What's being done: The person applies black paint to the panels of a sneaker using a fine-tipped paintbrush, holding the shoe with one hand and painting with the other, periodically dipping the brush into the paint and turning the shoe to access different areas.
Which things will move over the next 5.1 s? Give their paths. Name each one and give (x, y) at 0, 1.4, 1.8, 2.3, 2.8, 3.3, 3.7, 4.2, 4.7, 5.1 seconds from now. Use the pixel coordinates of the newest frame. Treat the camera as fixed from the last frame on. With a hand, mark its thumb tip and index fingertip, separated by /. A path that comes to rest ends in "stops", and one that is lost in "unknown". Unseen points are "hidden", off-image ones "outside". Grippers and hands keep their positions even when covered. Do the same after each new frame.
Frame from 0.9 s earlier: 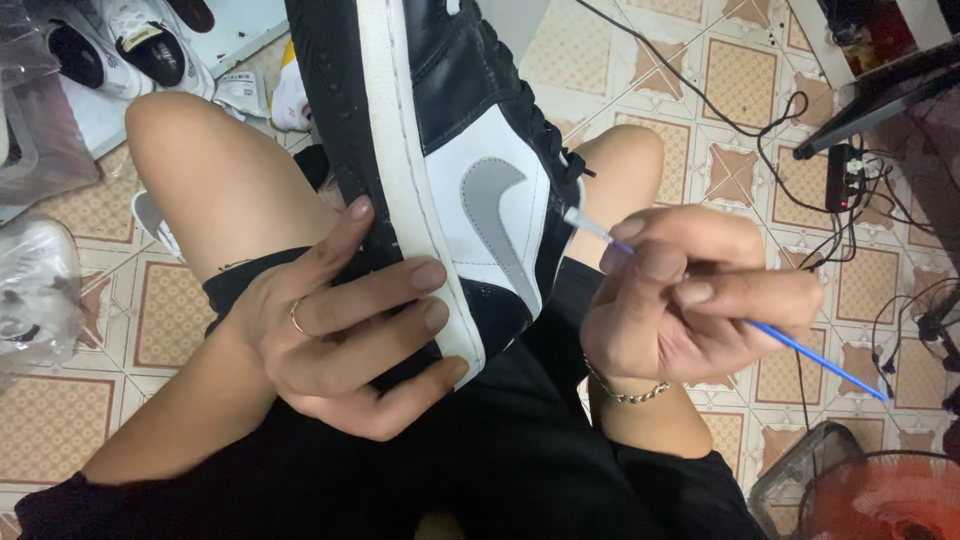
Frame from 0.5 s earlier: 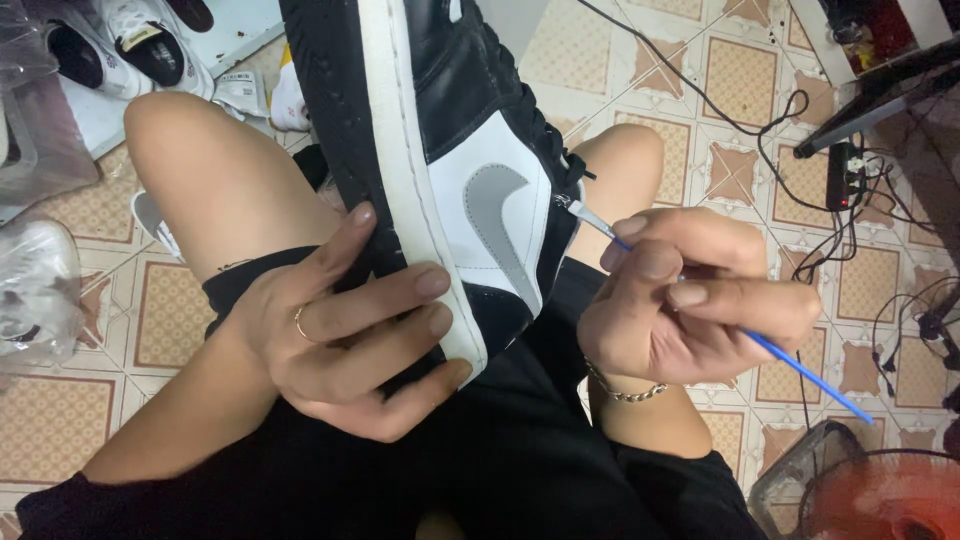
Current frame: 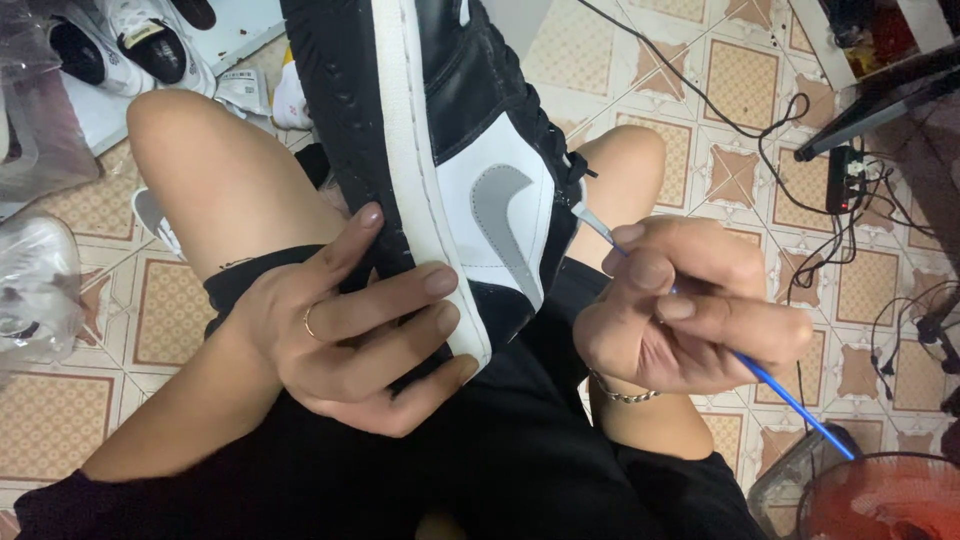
black, white and grey sneaker: (446, 180) (441, 176) (440, 177) (453, 166) (358, 126) (405, 244) (435, 287) (445, 301) (477, 280) (474, 282)
blue-handled paintbrush: (708, 326) (749, 306) (740, 307) (771, 289) (760, 229) (710, 229) (659, 261) (656, 296) (678, 304) (685, 318)
left hand: (445, 328)/(459, 351) (450, 334)/(455, 360) (447, 337)/(454, 360) (432, 317)/(417, 284) (216, 114)/(282, 35) (394, 126)/(476, 136) (486, 191)/(518, 187) (488, 181)/(522, 172) (400, 139)/(422, 136) (409, 145)/(429, 138)
right hand: (643, 253)/(702, 299) (688, 228)/(738, 284) (683, 227)/(732, 278) (739, 251)/(753, 276) (762, 219)/(779, 225) (711, 207)/(722, 222) (640, 227)/(665, 253) (637, 252)/(676, 280) (653, 263)/(690, 293) (656, 270)/(695, 296)

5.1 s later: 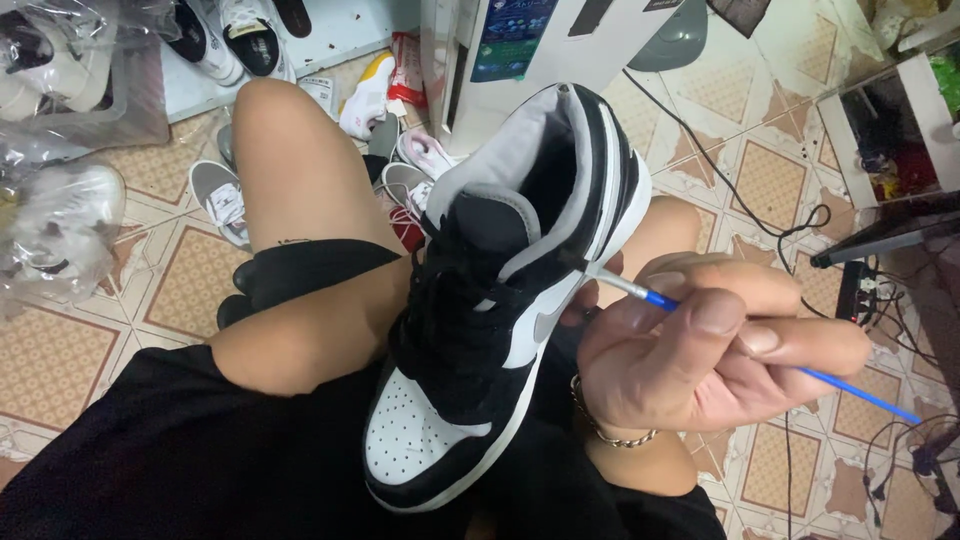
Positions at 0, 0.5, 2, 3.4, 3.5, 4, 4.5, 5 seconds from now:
black, white and grey sneaker: (499, 305) (498, 302) (491, 306) (499, 317) (494, 318) (488, 312) stops
blue-handled paintbrush: (741, 339) (739, 345) (756, 284) (794, 310) (789, 334) (753, 259) (700, 261) (719, 278)
left hand: (471, 167)/(488, 166) (571, 213)/(591, 202) (563, 241)/(585, 236) (607, 235)/(618, 211) (605, 228)/(616, 206) (570, 175)/(590, 169) (469, 157)/(493, 161) (548, 215)/(587, 227)
right hand: (725, 290)/(750, 324) (719, 283)/(749, 322) (735, 249)/(754, 286) (757, 267)/(784, 312) (756, 276)/(781, 317) (741, 226)/(771, 219) (626, 234)/(627, 200) (656, 244)/(668, 230)

